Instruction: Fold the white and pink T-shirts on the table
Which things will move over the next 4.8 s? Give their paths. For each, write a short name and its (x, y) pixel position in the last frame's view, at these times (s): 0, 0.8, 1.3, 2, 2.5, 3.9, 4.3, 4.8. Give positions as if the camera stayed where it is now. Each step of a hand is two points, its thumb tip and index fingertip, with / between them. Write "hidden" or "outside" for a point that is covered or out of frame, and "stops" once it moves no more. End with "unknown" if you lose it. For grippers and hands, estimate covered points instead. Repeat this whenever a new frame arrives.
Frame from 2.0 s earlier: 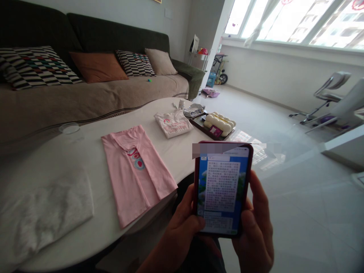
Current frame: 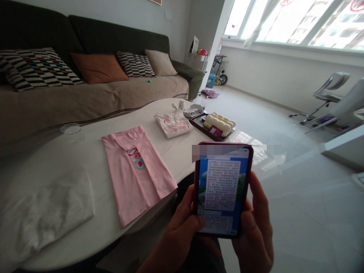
smartphone in red case: (222, 190) (225, 191) (224, 190) (215, 178) (195, 176) (93, 219) (96, 215) (99, 212)
left hand: (206, 219)/(206, 184) (208, 220)/(209, 186) (207, 223)/(207, 186) (197, 199)/(202, 174) (182, 195)/(187, 173) outside/(74, 210) (86, 272)/(76, 208) (80, 259)/(96, 204)
right hand: (245, 207)/(251, 175) (247, 210)/(254, 177) (247, 207)/(253, 176) (209, 210)/(242, 165) (209, 201)/(217, 161) (103, 235)/(124, 178) (99, 245)/(127, 176) (111, 242)/(132, 175)

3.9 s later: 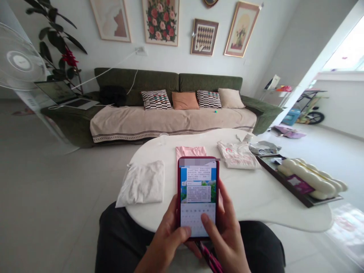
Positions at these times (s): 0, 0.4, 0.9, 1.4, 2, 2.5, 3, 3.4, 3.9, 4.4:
smartphone in red case: (198, 198) (201, 197) (205, 195) (208, 195) (207, 198) (245, 231) (323, 266) (316, 261) (307, 251) (303, 248)
left hand: (191, 229)/(183, 187) (194, 229)/(184, 186) (198, 217)/(197, 190) (197, 223)/(196, 189) (197, 226)/(192, 191) (230, 265)/(228, 216) outside/(288, 235) outside/(285, 227) outside/(283, 225) outside/(276, 223)
right hand: (209, 212)/(218, 182) (209, 216)/(222, 181) (218, 219)/(226, 183) (219, 218)/(228, 183) (219, 222)/(228, 185) (265, 261)/(273, 220) unknown

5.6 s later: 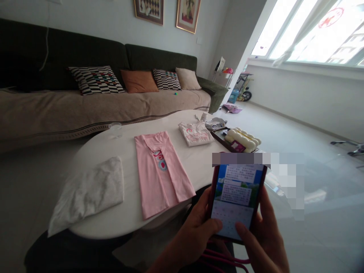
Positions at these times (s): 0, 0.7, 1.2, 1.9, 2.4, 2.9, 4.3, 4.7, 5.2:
left hand: (224, 229)/(222, 187) (228, 219)/(221, 191) (222, 235)/(221, 186) (233, 236)/(222, 186) (224, 229)/(217, 184) (222, 228)/(216, 183) (217, 221)/(216, 185) (216, 219)/(215, 183) (217, 224)/(215, 184)
right hand: (240, 214)/(256, 187) (242, 220)/(257, 187) (238, 213)/(257, 185) (241, 217)/(256, 184) (241, 211)/(254, 184) (242, 216)/(255, 185) (241, 216)/(255, 186) (245, 219)/(255, 184) (244, 221)/(254, 184)

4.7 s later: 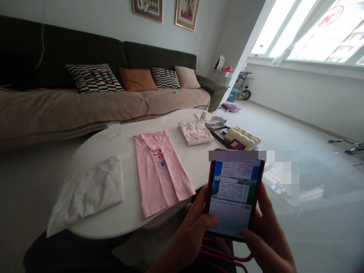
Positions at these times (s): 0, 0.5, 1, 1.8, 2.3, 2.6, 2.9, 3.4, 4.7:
left hand: (218, 219)/(216, 183) (219, 224)/(216, 183) (231, 234)/(218, 181) (229, 233)/(214, 180) (228, 232)/(215, 181) (225, 225)/(213, 179) (227, 221)/(214, 180) (226, 223)/(214, 182) (228, 228)/(215, 181)
right hand: (247, 219)/(256, 183) (246, 221)/(255, 183) (246, 218)/(255, 181) (250, 212)/(254, 182) (242, 212)/(254, 181) (237, 208)/(256, 180) (239, 207)/(256, 181) (236, 215)/(255, 180) (240, 214)/(253, 180)

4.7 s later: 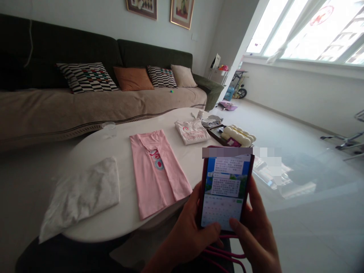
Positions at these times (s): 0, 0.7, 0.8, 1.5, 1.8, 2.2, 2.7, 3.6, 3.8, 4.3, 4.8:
left hand: (223, 227)/(210, 180) (217, 224)/(206, 178) (222, 226)/(207, 179) (214, 222)/(210, 179) (218, 216)/(212, 180) (216, 216)/(208, 179) (216, 216)/(207, 179) (216, 220)/(205, 178) (214, 223)/(206, 178) (212, 215)/(209, 180) (223, 215)/(210, 181)

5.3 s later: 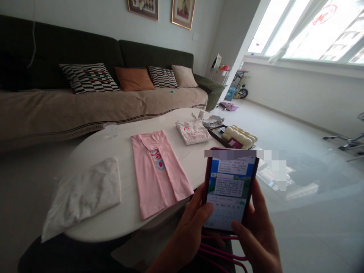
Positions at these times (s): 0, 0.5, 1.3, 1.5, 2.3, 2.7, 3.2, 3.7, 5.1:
left hand: (213, 206)/(210, 177) (217, 224)/(211, 180) (216, 219)/(210, 179) (213, 208)/(211, 178) (220, 219)/(211, 180) (214, 209)/(210, 178) (219, 207)/(211, 182) (212, 204)/(211, 178) (215, 222)/(214, 184)
right hand: (238, 214)/(250, 180) (239, 215)/(249, 178) (236, 212)/(248, 178) (236, 212)/(249, 179) (229, 207)/(250, 179) (236, 209)/(248, 180) (236, 204)/(247, 179) (244, 203)/(251, 180) (241, 200)/(252, 181)

